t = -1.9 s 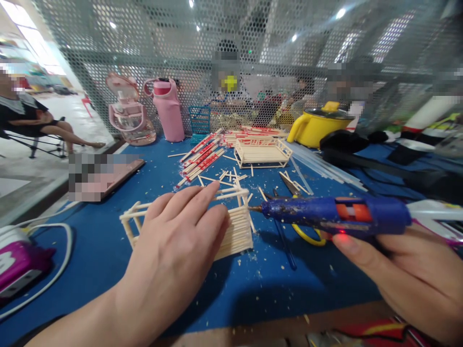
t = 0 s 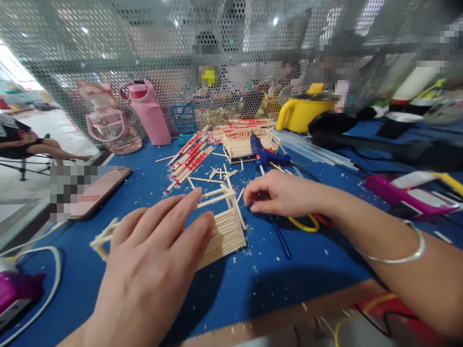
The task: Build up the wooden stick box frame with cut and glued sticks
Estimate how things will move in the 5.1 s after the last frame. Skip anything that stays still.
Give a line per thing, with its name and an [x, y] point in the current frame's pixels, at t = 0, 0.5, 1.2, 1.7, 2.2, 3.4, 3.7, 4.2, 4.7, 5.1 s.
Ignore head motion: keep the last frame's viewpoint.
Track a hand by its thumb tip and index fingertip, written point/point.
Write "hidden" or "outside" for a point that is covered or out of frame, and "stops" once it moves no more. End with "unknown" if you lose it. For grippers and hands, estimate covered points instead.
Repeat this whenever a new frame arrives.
short wooden stick: [240, 195] [241, 199] [257, 207] [247, 211] [244, 210] [242, 206] [249, 202] [243, 203] [249, 198] [245, 204]
right hand: [254, 210]/[248, 211] [243, 195]/[243, 199] [264, 203]/[256, 206] [258, 207]/[254, 212] [255, 207]/[251, 212] [253, 206]/[248, 210] [260, 197]/[256, 202] [242, 194]/[239, 204] [252, 189]/[252, 196] [254, 197]/[249, 203]

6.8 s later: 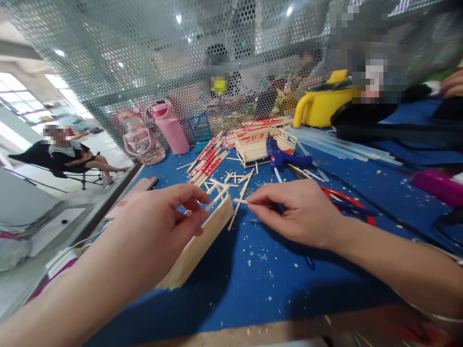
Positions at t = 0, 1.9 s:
wooden stick box frame: [192, 241] [211, 233]
short wooden stick: [242, 201] [257, 171]
left hand: [206, 210]/[205, 209] [184, 281]/[160, 218]
right hand: [255, 206]/[249, 208] [259, 177]/[260, 178]

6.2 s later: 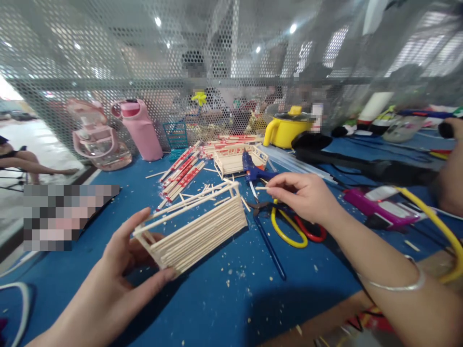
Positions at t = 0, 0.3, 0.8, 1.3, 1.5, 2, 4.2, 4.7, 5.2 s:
wooden stick box frame: [197, 230] [193, 239] [198, 246] [198, 246] [198, 246] [198, 246] [198, 246] [190, 242] [206, 231]
short wooden stick: [262, 188] [262, 181] [267, 169] [244, 170] [245, 171] [247, 172] [232, 186] hidden hidden
left hand: [166, 274]/[145, 213] [164, 251]/[150, 205] [124, 205]/[114, 184] unknown
right hand: [268, 189]/[268, 191] [268, 184]/[267, 189] [272, 169]/[266, 178] [247, 174]/[243, 174] [248, 175]/[244, 176] [252, 169]/[248, 170] [238, 190]/[233, 191] [229, 211]/[225, 190] [257, 185]/[279, 148]

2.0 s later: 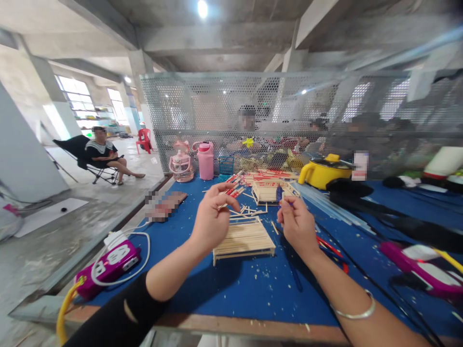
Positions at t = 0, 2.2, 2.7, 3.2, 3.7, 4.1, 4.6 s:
wooden stick box frame: [242, 238] [242, 238] [239, 235] [258, 222] [253, 219] [252, 219] [251, 230]
short wooden stick: [279, 203] [266, 212] hidden hidden hidden hidden hidden
left hand: [222, 211]/[236, 211] [194, 179]/[193, 174] [224, 214]/[223, 214] [240, 227]/[238, 237] [237, 229]/[238, 236] [238, 213]/[235, 189] [235, 215]/[230, 198]
right hand: [282, 202]/[279, 202] [270, 215]/[265, 215] [262, 228]/[260, 213] [283, 211]/[298, 193] [264, 214]/[266, 207] [264, 213]/[264, 212] [264, 219]/[263, 218]

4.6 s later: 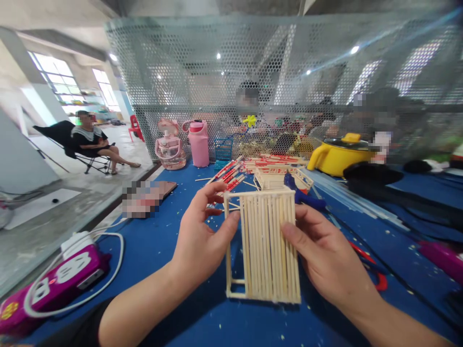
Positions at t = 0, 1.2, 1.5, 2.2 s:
left hand: [235, 212]/[227, 188] [234, 226]/[239, 223] [235, 226]/[239, 223] [237, 229]/[241, 225]

